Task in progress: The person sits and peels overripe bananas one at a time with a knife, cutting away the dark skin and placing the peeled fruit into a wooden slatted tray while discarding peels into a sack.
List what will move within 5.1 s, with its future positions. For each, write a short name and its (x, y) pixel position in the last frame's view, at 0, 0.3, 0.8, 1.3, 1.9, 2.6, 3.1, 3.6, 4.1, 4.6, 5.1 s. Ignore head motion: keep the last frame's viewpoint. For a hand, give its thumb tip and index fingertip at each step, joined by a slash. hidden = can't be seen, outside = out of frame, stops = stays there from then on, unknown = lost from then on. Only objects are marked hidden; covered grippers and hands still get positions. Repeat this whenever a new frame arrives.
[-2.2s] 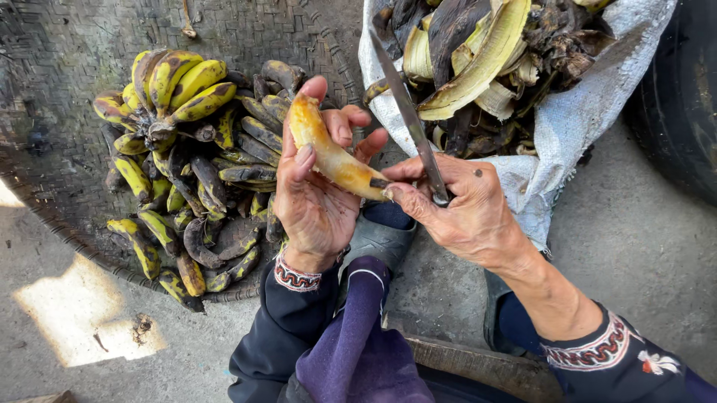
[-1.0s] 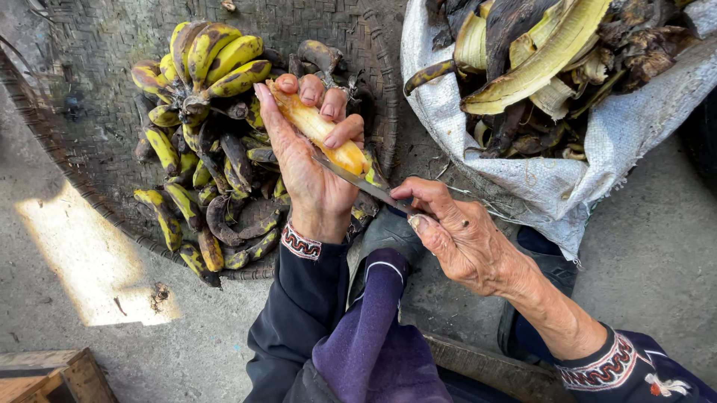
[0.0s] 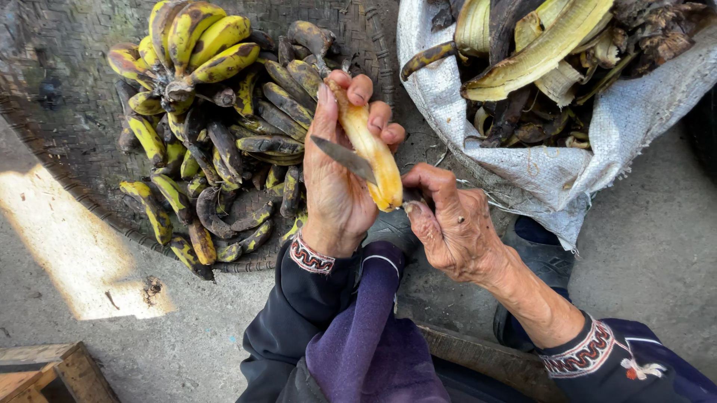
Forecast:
kitchen knife: (364, 170) (367, 153) (368, 156) (367, 151) (416, 134) outside outside (505, 137) (349, 110) (402, 81) (391, 143)
peeled orange-yellow banana: (369, 146) (383, 157) (374, 153) (379, 160) (375, 169) outside hidden hidden hidden hidden hidden
small curved overripe banana: (224, 147) (224, 147) (224, 147) (224, 147) (224, 147) (224, 147) (224, 147) (213, 143) (205, 152) (365, 151) (394, 161)
left hand: (319, 86)/(342, 91) (331, 103)/(360, 102) (298, 114)/(350, 111) (325, 112)/(359, 123) (388, 154)/(383, 97) (397, 166)/(348, 107) (283, 199)/(253, 176) (240, 143)/(198, 116) (222, 207)/(236, 172) (364, 174)/(349, 119) (385, 170)/(396, 148)
right hand: (415, 204)/(413, 174) (413, 194)/(419, 165) (404, 194)/(409, 157) (407, 194)/(408, 157) (454, 186)/(474, 147) outside unknown

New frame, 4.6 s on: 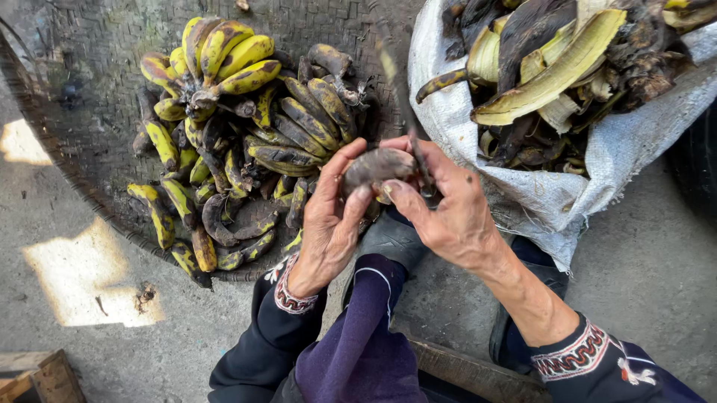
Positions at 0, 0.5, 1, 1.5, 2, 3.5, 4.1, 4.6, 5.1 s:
kitchen knife: (406, 112) (393, 164) (412, 137) (518, 115) (516, 90) outside (426, 189) (534, 119) (557, 109)
small curved overripe banana: (375, 168) (397, 179) (406, 196) (377, 141) (405, 112) (393, 133) (449, 141) (438, 141) (433, 155)
narrow banana peel strip: hidden hidden hidden (454, 160) (505, 136) hidden hidden hidden hidden
yellowish banana peel strip: hidden hidden hidden hidden hidden (621, 100) (540, 155) hidden hidden
wide dark banana peel: hidden hidden hidden hidden hidden hidden (434, 149) (448, 165) (436, 148)
left hand: (367, 190)/(356, 141) (385, 188)/(396, 170) (423, 218)/(405, 180) (368, 143)/(378, 119) (379, 116)/(387, 83) (325, 103)/(359, 75) (392, 104)/(431, 76) (475, 193)/(454, 103) (443, 171)/(429, 106)
right hand: (396, 190)/(394, 149) (430, 197)/(436, 137) (456, 187)/(433, 183) (536, 169)/(507, 161) (490, 153)/(493, 125) (645, 108)/(658, 82) (459, 191)/(468, 152) (492, 163)/(488, 159) (490, 158)/(483, 149)

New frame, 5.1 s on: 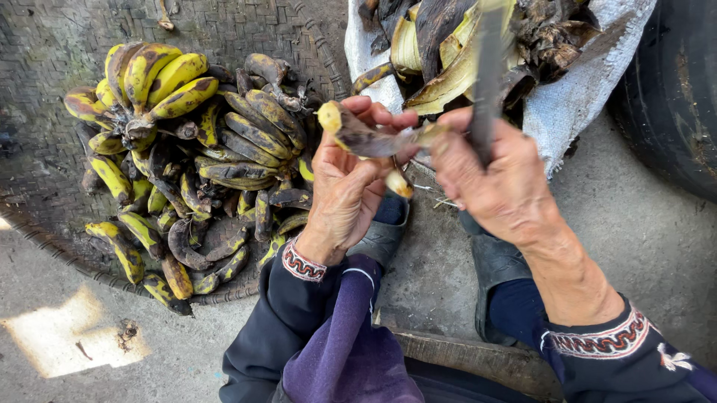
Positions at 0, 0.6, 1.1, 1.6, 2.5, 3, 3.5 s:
kitchen knife: (487, 87) (470, 81) (403, 131) (351, 170) (323, 177) (330, 168) (318, 154)
small curved overripe banana: (364, 151) (367, 173) (318, 127) (287, 124) (323, 155) (348, 173) (350, 181)
wide dark banana peel: (381, 141) (401, 137) (425, 20) (425, 20) (425, 20) (425, 20) hidden
left hand: (392, 163)/(368, 101) (376, 193)/(370, 123) (266, 96)/(294, 82) (211, 102)/(241, 90) (257, 114)/(281, 115) (298, 121)/(320, 126) (298, 136)/(326, 137)
right hand: (433, 144)/(428, 135) (447, 136)/(462, 123) (451, 151)/(435, 131) (400, 198)/(385, 175) (380, 204)/(378, 181) (381, 199)/(384, 177) (377, 198)/(382, 175)

